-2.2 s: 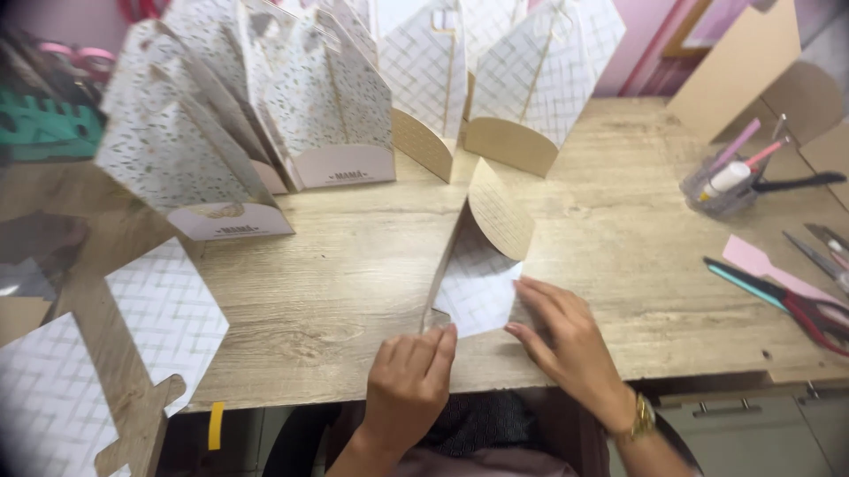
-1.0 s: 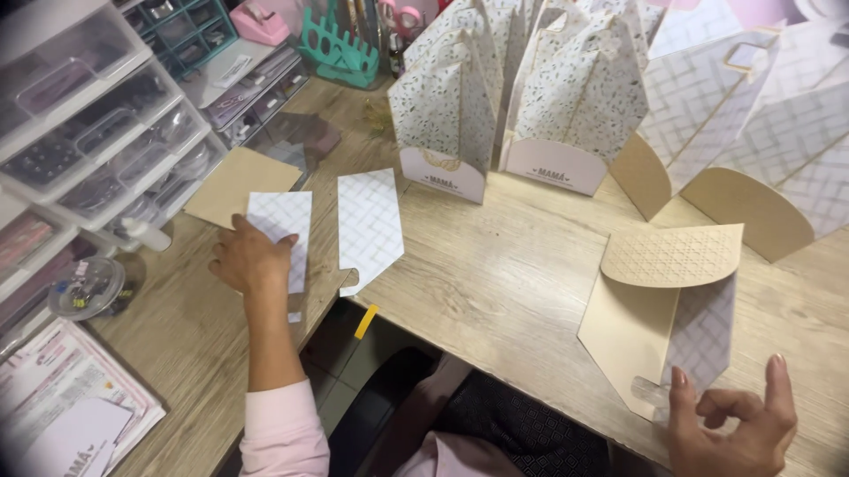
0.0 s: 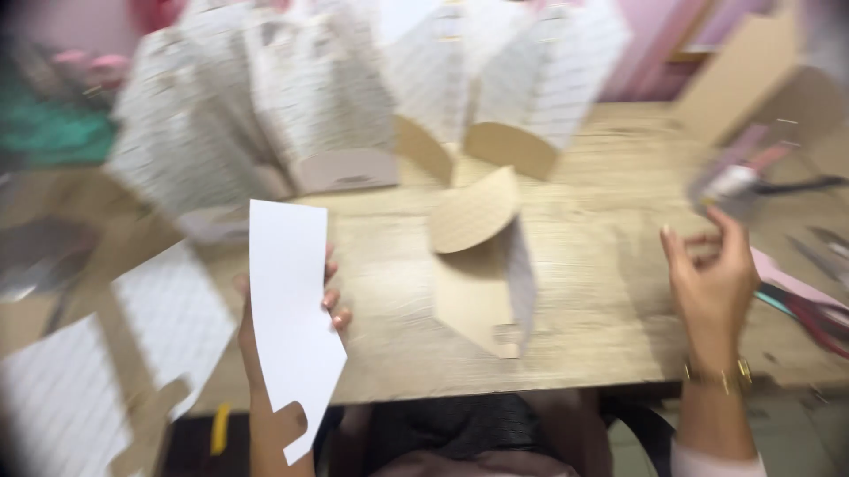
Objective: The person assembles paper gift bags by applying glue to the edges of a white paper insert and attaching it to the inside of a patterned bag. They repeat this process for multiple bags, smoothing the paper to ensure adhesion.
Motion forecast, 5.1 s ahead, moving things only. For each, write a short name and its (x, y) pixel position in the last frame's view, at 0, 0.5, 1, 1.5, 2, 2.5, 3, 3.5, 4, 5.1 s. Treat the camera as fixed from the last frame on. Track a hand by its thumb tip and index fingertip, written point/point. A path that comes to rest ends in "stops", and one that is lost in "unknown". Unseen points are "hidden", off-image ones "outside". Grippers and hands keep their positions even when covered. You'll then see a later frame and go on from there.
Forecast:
white plaid paper insert: (295, 311) (352, 303) (347, 306) (336, 318) (335, 314) (333, 316) (328, 312) stops
white glue bottle with yellow tip: (727, 184) (733, 187) (778, 194) (544, 365) (443, 386) (427, 382) (440, 369) (452, 382) (444, 405) (447, 334)
left hand: (240, 280)/(323, 245) (317, 306)/(376, 239) (320, 307)/(357, 250) (321, 352)/(353, 262) stops
right hand: (671, 229)/(707, 209) (714, 186)/(739, 191) (776, 195)/(791, 201) (562, 371)/(562, 351) (454, 394)/(456, 375) (437, 387)/(443, 380) (450, 371)/(453, 369) (461, 382)/(462, 381) (452, 408)/(460, 407) (456, 334)/(462, 337)

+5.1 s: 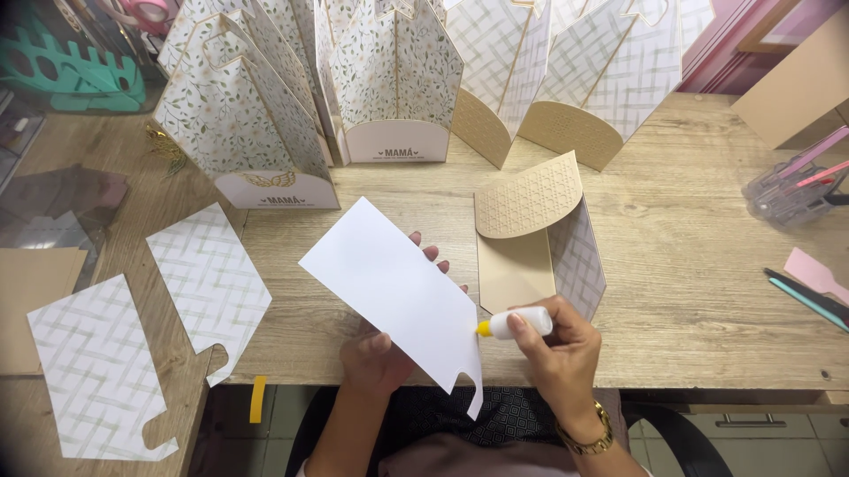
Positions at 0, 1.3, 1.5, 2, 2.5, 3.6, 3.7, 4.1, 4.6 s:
white plaid paper insert: (391, 291) (428, 305) (429, 304) (434, 305) (435, 304) (411, 290) (405, 289) (401, 292) (387, 304)
white glue bottle with yellow tip: (517, 323) (489, 244) (481, 222) (461, 211) (423, 261) (475, 348) (478, 356) (500, 374) (555, 342)
left hand: (387, 339)/(410, 242) (427, 382)/(449, 268) (428, 383)/(444, 265) (434, 365)/(444, 269) (438, 353)/(445, 279) (409, 352)/(425, 249) (408, 348)/(421, 250) (390, 343)/(414, 243) (377, 342)/(413, 244)
right hand: (511, 320)/(515, 324) (484, 235)/(493, 247) (476, 212)/(485, 223) (454, 202)/(467, 216) (412, 263)/(428, 264) (465, 346)/(468, 345) (468, 355)/(471, 354) (489, 374)/(493, 363) (556, 343)/(557, 337)

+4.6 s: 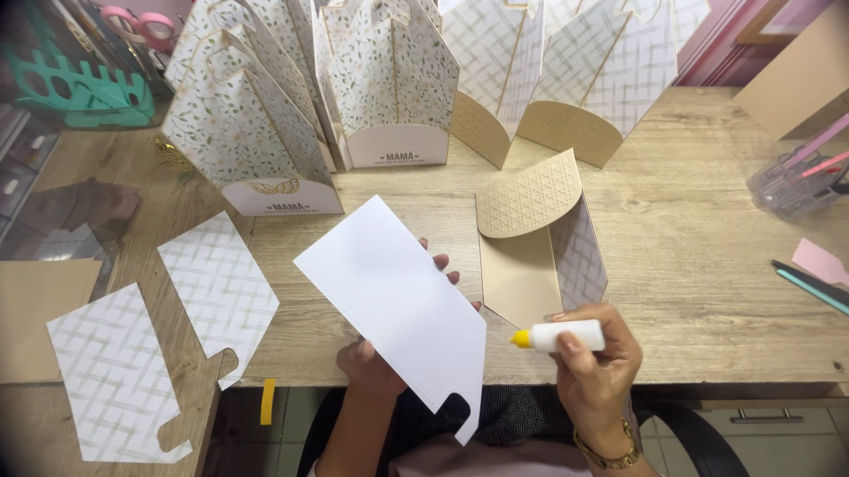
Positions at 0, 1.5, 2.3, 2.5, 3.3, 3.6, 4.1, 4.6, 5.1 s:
kraft gift bag with plaid lining: (540, 242) (540, 242) (551, 224) (544, 219) (545, 228) (547, 228) stops
white plaid paper insert: (394, 302) (487, 304) (606, 346) (637, 325) (577, 265) (575, 264) (566, 266) stops
white glue bottle with yellow tip: (561, 337) (813, 171) stops
left hand: (384, 338)/(418, 243) (475, 336)/(483, 263) (507, 252)/(486, 156) (513, 261)/(458, 186) (514, 286)/(460, 203) stops
right hand: (562, 337)/(563, 332) (551, 391)/(582, 333) (651, 375)/(778, 342) (681, 357)/(797, 346) (577, 269)/(665, 241) (582, 266)/(673, 241) (577, 266)/(675, 234) (582, 270)/(682, 229) (579, 272)/(672, 229)

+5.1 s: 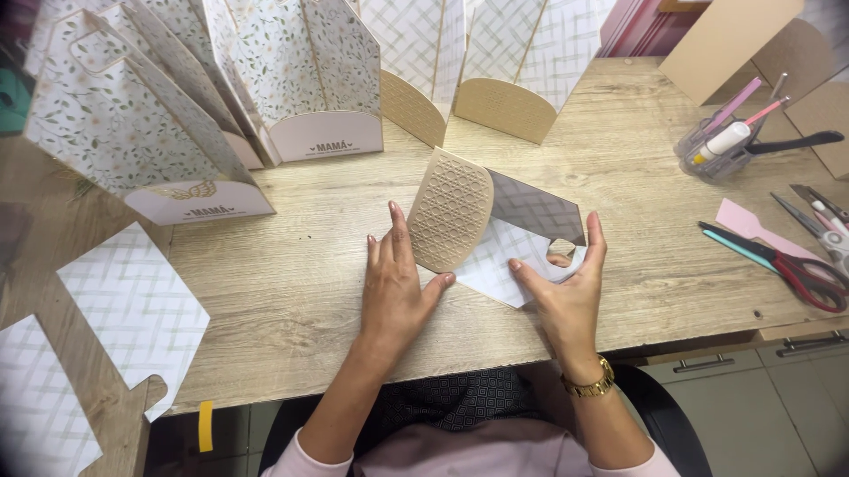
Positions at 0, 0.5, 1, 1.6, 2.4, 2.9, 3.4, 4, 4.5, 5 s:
kraft gift bag with plaid lining: (486, 220) (488, 221) (488, 223) (487, 224) (480, 226) (478, 223) (481, 219) (471, 216) (469, 223) (475, 228)
white plaid paper insert: (504, 261) (504, 260) (503, 258) (502, 259) (500, 265) (501, 259) (500, 257) (481, 254) (471, 263) (475, 268)
left hand: (449, 283)/(389, 207) (468, 289)/(485, 264) (507, 324)/(509, 297) (507, 322)/(511, 298) (493, 306)/(508, 277) (498, 312)/(512, 283) (496, 312)/(510, 285) (536, 349)/(531, 289) (510, 357)/(500, 305) (501, 357)/(503, 314)
right hand: (513, 263)/(598, 212) (508, 266)/(591, 213) (510, 265)/(588, 214) (512, 266)/(586, 215) (573, 285)/(600, 238) (558, 278)/(588, 231) (580, 308)/(601, 299) (444, 440)/(444, 411) (519, 397)/(521, 364) (545, 362)/(540, 300)

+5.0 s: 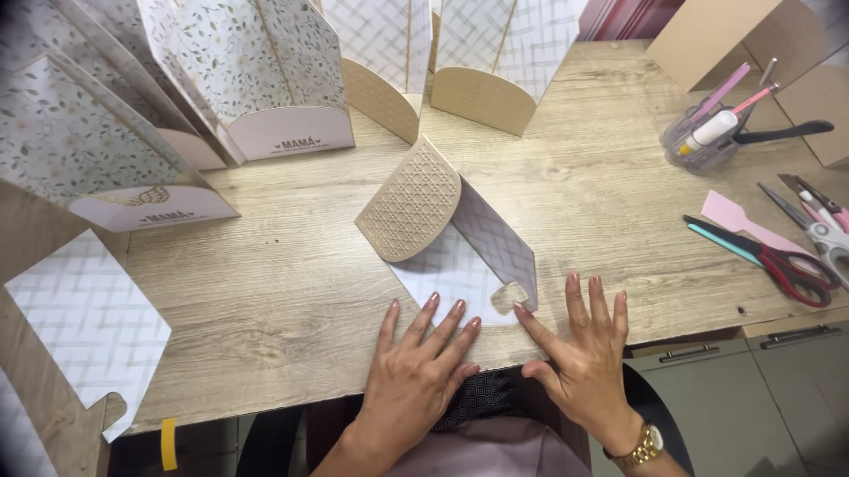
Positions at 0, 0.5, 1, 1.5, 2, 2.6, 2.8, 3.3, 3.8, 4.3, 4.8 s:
kraft gift bag with plaid lining: (451, 232) (454, 237) (450, 230) (468, 217) stops
white plaid paper insert: (451, 273) (447, 278) (444, 272) (447, 251) (446, 260) (436, 270) (436, 271) (454, 269) (436, 265) stops
left hand: (477, 367)/(480, 321) (464, 370)/(471, 325) (462, 357)/(468, 323) (482, 306)/(486, 269) (474, 255)/(473, 241) (487, 227)/(486, 231) (490, 229)/(487, 225) (483, 234)/(465, 251) (476, 228)/(471, 237) (473, 237)/(471, 227) (475, 253)/(470, 244)
right hand: (522, 372)/(518, 307) (497, 342)/(502, 289) (488, 346)/(493, 282) (467, 346)/(485, 279) stops

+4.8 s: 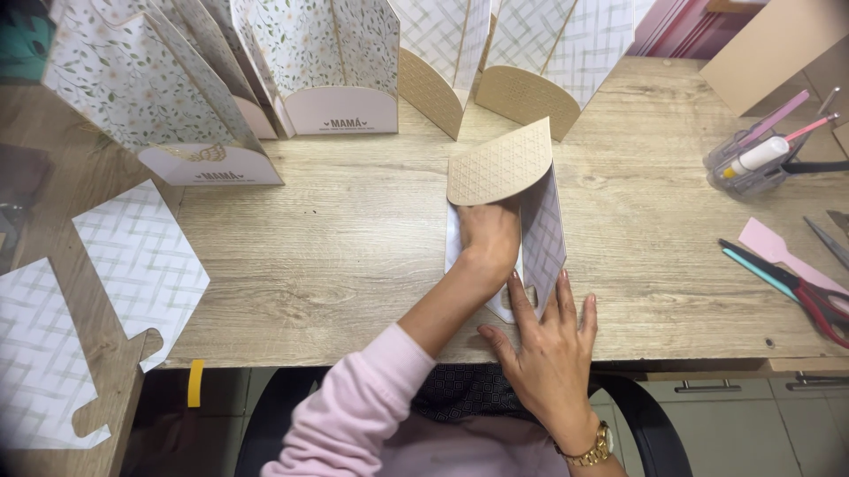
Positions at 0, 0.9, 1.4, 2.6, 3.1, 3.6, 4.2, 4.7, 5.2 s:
kraft gift bag with plaid lining: (507, 205) (486, 216) (486, 216) outside outside outside outside hidden hidden
plain kraft gift bag: (777, 56) (777, 56) (777, 56) (777, 56) outside (532, 205) (470, 221) (472, 209) (474, 210)
white plaid paper insert: (141, 266) (141, 266) (141, 266) (141, 266) (141, 266) (141, 266) (141, 266) (196, 240) (175, 259)
left hand: (504, 246)/(500, 237) (492, 347)/(489, 296) (496, 354)/(486, 297) unknown
right hand: (482, 329)/(513, 273) (510, 366)/(523, 307) (536, 330)/(554, 306) outside outside (556, 283)/(546, 268) (464, 325)/(465, 299) (473, 316)/(471, 296) (477, 314)/(475, 301)

